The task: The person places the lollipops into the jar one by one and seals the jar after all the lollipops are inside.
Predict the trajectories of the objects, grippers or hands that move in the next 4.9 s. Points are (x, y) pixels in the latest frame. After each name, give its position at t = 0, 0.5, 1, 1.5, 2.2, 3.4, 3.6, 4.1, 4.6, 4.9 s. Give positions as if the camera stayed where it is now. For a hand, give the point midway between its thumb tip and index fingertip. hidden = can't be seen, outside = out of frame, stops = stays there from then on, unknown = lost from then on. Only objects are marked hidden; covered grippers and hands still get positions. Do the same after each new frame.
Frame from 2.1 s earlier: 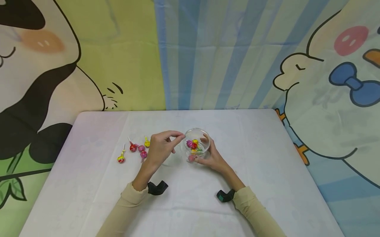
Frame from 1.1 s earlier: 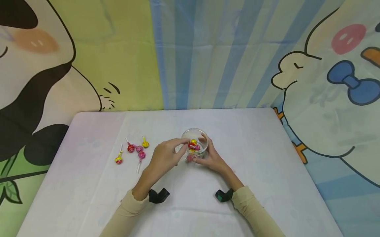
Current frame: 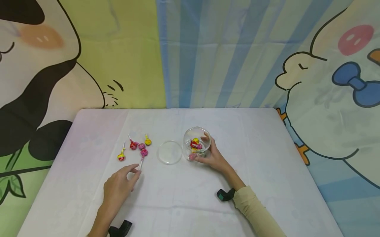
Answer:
pink lollipop: (144, 154) (144, 154) (144, 154) (144, 153) (168, 154) (196, 149) stops
left hand: (138, 170) (138, 171) (134, 166) (131, 160) (154, 154) (195, 143) (194, 141) (166, 146) (153, 155) (143, 152)

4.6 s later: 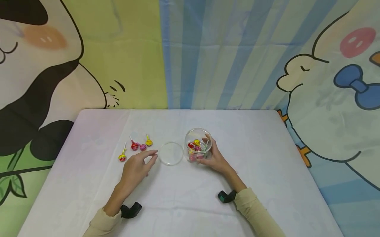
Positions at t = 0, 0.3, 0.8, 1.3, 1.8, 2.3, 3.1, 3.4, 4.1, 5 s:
yellow and red lollipop: (122, 157) (122, 157) (122, 157) (123, 158) (115, 164) (118, 172) (183, 151) (195, 146) (200, 150) (197, 152)
left hand: (154, 155) (144, 153) (121, 143) (122, 144) (99, 165) (101, 179) (168, 147) (186, 139) (197, 145) (174, 146)

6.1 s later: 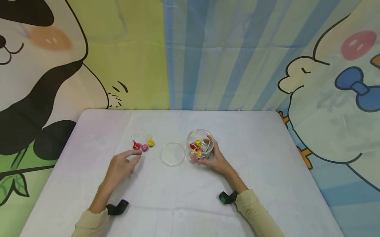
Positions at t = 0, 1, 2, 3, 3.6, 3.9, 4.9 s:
red lollipop: (137, 146) (137, 147) (181, 133) (203, 147) stops
left hand: (138, 156) (123, 147) (167, 135) (198, 145) (195, 144) (165, 158) (139, 137)

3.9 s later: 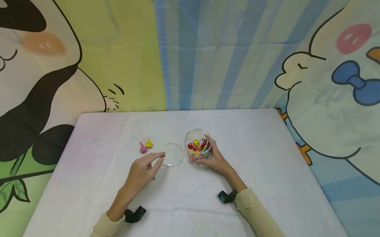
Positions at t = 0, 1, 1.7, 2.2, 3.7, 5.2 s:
pink lollipop: (143, 149) (143, 148) (136, 165) (157, 156) (200, 146) (200, 143)
left hand: (162, 159) (137, 139) (119, 167) (145, 155) (197, 142) (141, 135)

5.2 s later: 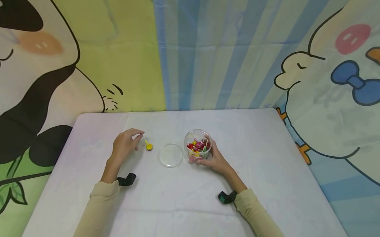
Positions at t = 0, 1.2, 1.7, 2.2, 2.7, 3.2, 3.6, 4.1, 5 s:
yellow lollipop: (148, 146) (157, 152) (191, 140) (199, 148) stops
clear round jar lid: (171, 155) (171, 155) (171, 155) (171, 155) (171, 155) (171, 155) (171, 155) (171, 153) (143, 140)
left hand: (140, 135) (146, 148) (181, 136) (195, 146) (194, 144) (151, 152) (162, 157) (167, 151) (141, 137)

